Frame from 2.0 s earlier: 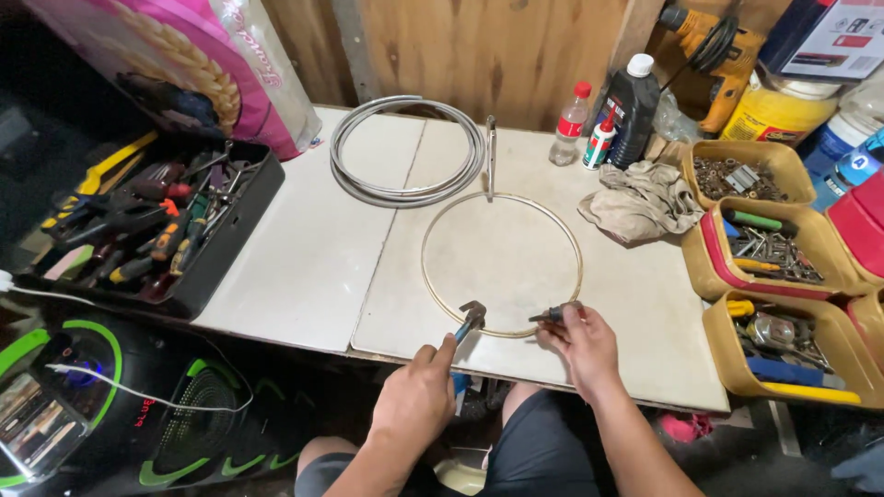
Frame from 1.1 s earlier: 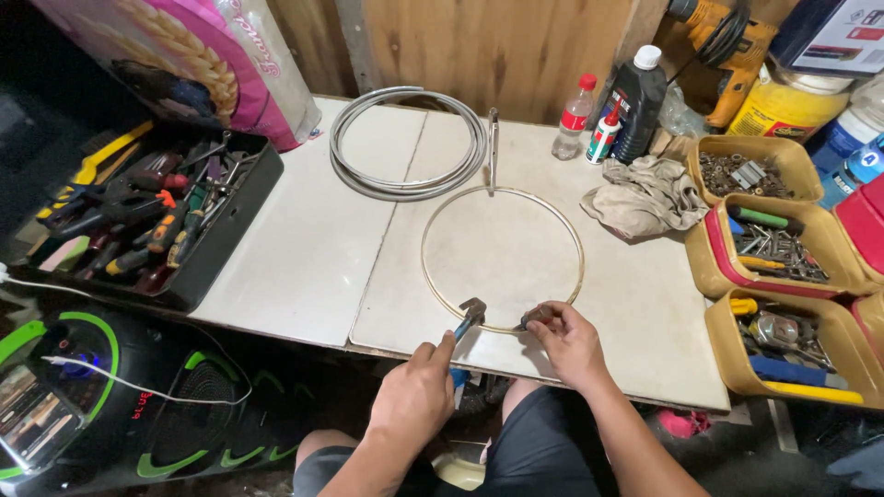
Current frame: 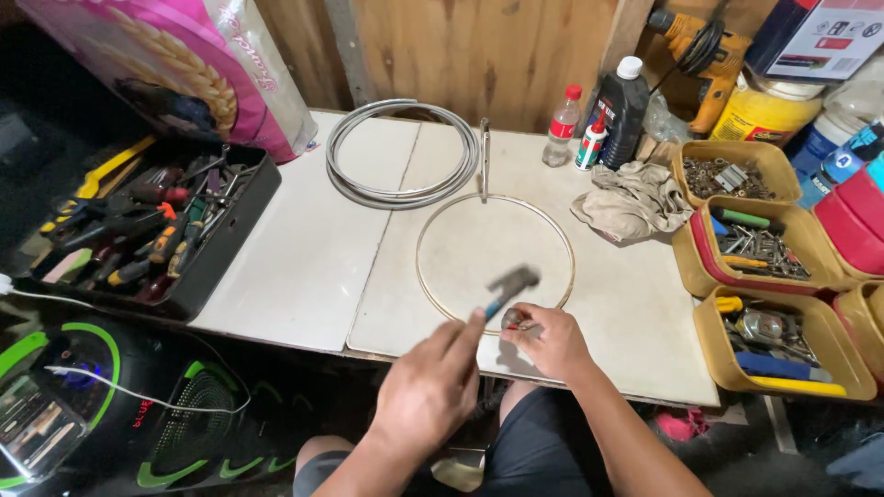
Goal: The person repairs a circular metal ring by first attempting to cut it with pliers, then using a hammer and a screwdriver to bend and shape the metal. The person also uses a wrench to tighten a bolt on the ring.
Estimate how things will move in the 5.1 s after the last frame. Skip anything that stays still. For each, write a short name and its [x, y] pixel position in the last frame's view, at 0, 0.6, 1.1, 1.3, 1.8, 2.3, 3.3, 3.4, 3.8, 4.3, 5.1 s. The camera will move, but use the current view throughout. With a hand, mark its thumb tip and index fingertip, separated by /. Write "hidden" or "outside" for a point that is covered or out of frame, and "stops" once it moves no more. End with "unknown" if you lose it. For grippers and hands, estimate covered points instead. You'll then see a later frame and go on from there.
claw hammer with blue handle: [493, 308] [486, 320] [459, 317] [450, 331] [461, 331] [463, 330] [464, 333] [465, 333] [465, 333] [466, 323] [509, 327]
short dark screwdriver: [512, 322] [511, 325] [509, 320] [510, 320] [538, 326] [543, 317] [535, 321] [534, 321] [530, 321] [523, 317] [524, 327]
left hand: [469, 356]/[475, 308] [465, 367]/[474, 322] [442, 364]/[447, 323] [433, 375]/[438, 336] [442, 377]/[448, 333] [444, 379]/[450, 336] [449, 382]/[452, 336] [450, 382]/[452, 337] [450, 380]/[453, 337] [452, 366]/[456, 325] [479, 365]/[494, 320]
right hand: [503, 335]/[506, 320] [501, 336]/[506, 325] [502, 335]/[506, 312] [497, 329]/[504, 316] [551, 317]/[541, 320] [554, 310]/[559, 300] [532, 328]/[537, 306] [532, 328]/[536, 306] [524, 328]/[526, 314] [513, 330]/[516, 315] [508, 337]/[512, 323]

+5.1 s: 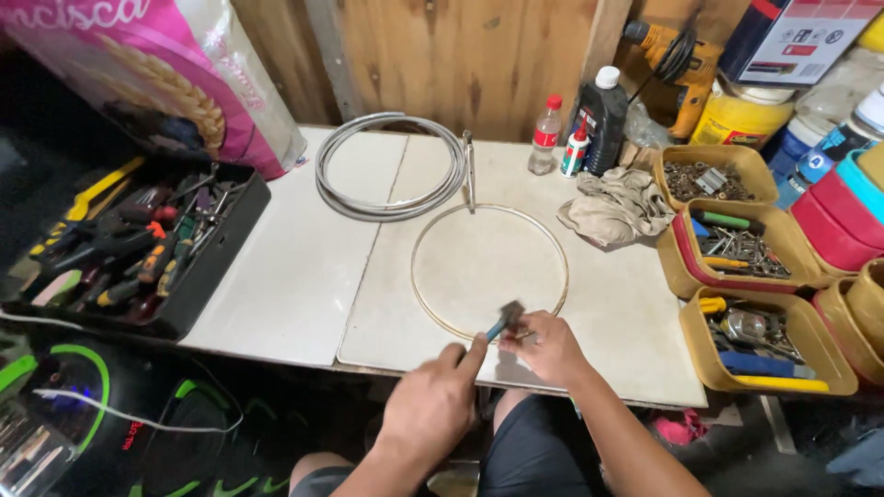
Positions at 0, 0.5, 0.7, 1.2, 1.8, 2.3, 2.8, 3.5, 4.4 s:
claw hammer with blue handle: [495, 331] [483, 324] [445, 336] [451, 336] stops
left hand: [466, 370]/[479, 325] [458, 373]/[467, 328] [436, 384]/[439, 342] stops
right hand: [498, 342]/[502, 327] [496, 342]/[499, 327] [496, 345]/[500, 323] [536, 320]/[526, 333] [519, 332]/[528, 313] [527, 328]/[536, 316] [526, 321]/[535, 307] stops

